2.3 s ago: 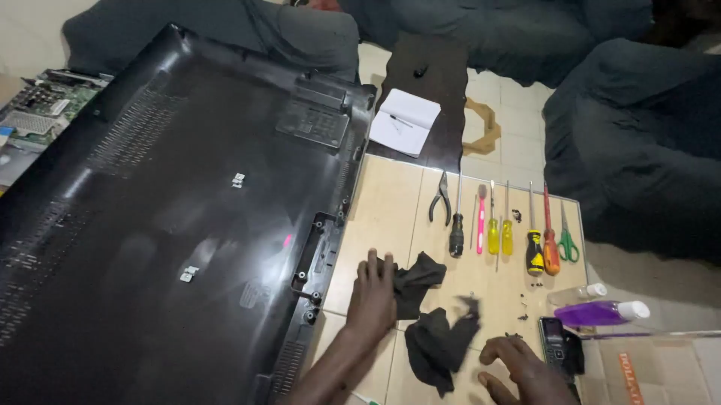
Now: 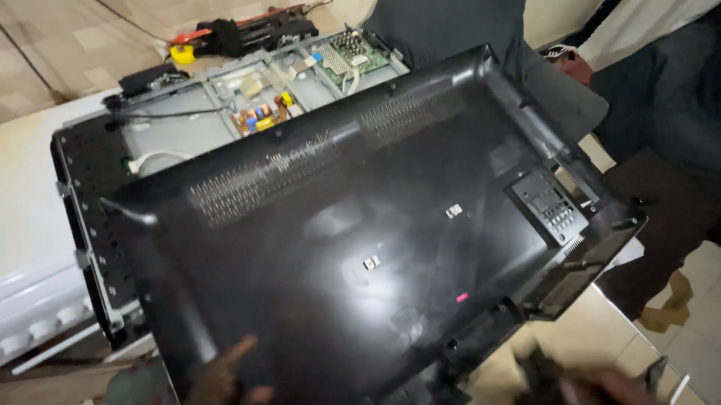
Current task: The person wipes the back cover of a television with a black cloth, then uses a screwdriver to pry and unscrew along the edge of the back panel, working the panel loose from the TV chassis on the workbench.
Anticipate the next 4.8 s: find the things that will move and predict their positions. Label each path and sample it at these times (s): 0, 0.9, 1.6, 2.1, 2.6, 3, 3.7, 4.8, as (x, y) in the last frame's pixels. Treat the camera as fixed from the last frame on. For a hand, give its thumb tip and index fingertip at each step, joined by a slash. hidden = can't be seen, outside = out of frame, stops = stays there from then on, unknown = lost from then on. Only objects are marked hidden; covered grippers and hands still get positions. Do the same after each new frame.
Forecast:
black cloth: (549, 377) (478, 279) (506, 278) (497, 311) (484, 335) (482, 325) (520, 351) (499, 328)
left hand: (257, 392)/(252, 342) (362, 362)/(340, 324) (343, 349)/(345, 338) (344, 352)/(339, 347) (335, 350)/(335, 337) (353, 363)/(335, 334) (330, 346)/(332, 338) (349, 360)/(345, 343)
right hand: (558, 358)/(548, 352) (487, 289)/(470, 281) (501, 282)/(496, 279) (531, 331)/(502, 310) (506, 347)/(497, 327) (484, 364)/(474, 338) (537, 358)/(521, 344) (494, 345)/(496, 322)

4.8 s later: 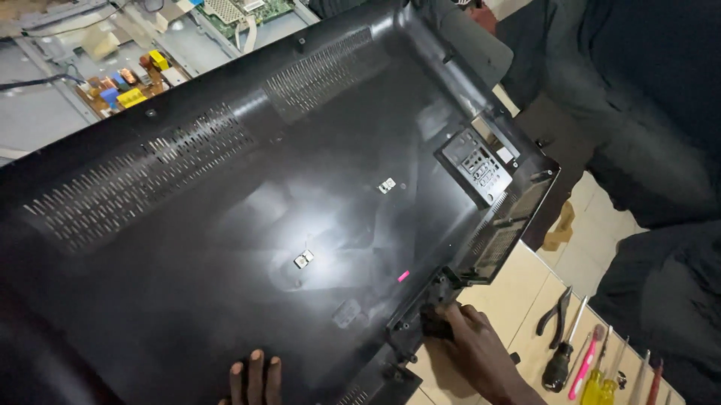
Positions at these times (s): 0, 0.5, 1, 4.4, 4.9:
black cloth: (436, 321) (431, 320) (471, 329) (455, 282) (437, 283)
left hand: (282, 376)/(275, 360) (278, 377)/(273, 363) (267, 369)/(275, 363) unknown
right hand: (432, 340)/(433, 315) (433, 334)/(426, 310) (460, 318)/(461, 307) (450, 262)/(451, 254) (435, 296)/(442, 281)

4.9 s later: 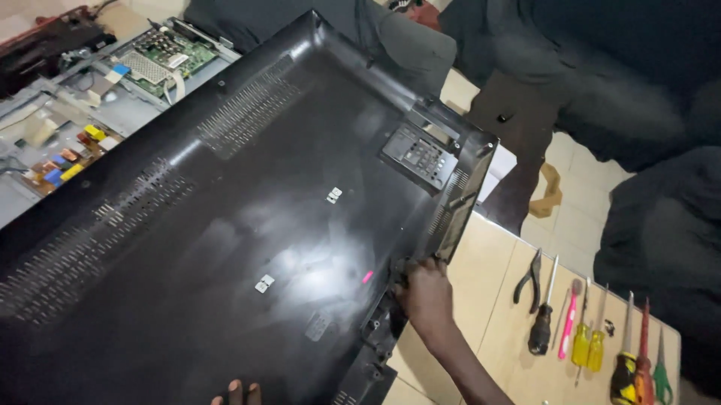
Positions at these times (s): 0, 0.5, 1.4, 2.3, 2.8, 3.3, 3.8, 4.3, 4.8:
black cloth: (402, 277) (405, 283) (419, 291) (397, 290) (404, 285) (399, 291) (403, 286) (400, 337) (378, 337)
right hand: (402, 290)/(407, 274) (408, 292)/(415, 276) (433, 286)/(436, 268) (404, 298)/(409, 268) (412, 297)/(415, 284) (409, 301)/(412, 281) (410, 306)/(416, 315) (411, 346)/(402, 314) (380, 341)/(386, 332)

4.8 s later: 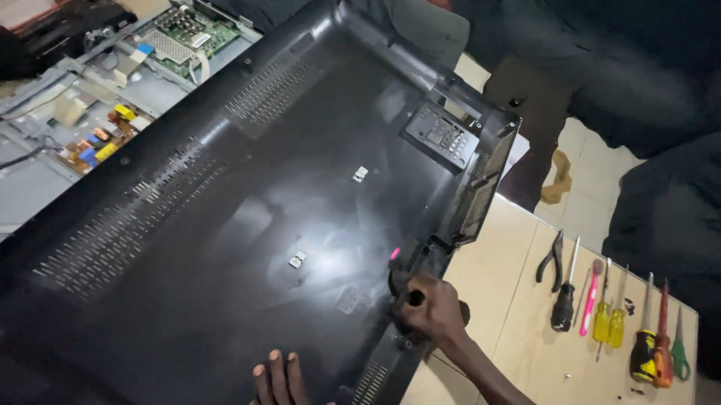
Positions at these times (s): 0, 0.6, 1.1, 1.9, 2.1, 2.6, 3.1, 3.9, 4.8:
black cloth: (406, 301) (406, 294) (431, 293) (408, 296) (408, 297) (405, 297) (411, 320) (429, 336) (403, 332)
left hand: (331, 393)/(293, 355) (307, 371)/(293, 358) (334, 392)/(296, 354) (335, 387)/(297, 347) (336, 381)/(300, 346) (336, 379)/(300, 346) (341, 384)/(303, 348) (346, 394)/(302, 349) (341, 390)/(299, 347)
right hand: (408, 306)/(412, 297) (405, 305)/(411, 301) (448, 287)/(440, 288) (403, 305)/(413, 299) (403, 301)/(405, 291) (408, 299)/(419, 294) (421, 319)/(431, 310) (437, 310)/(437, 316) (412, 315)/(419, 313)

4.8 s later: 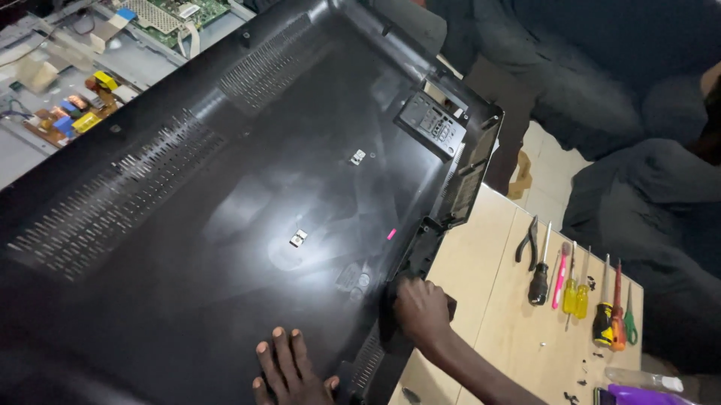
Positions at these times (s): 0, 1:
black cloth: (394, 315) (427, 294)
right hand: (404, 298)/(410, 297) (448, 290)/(440, 290)

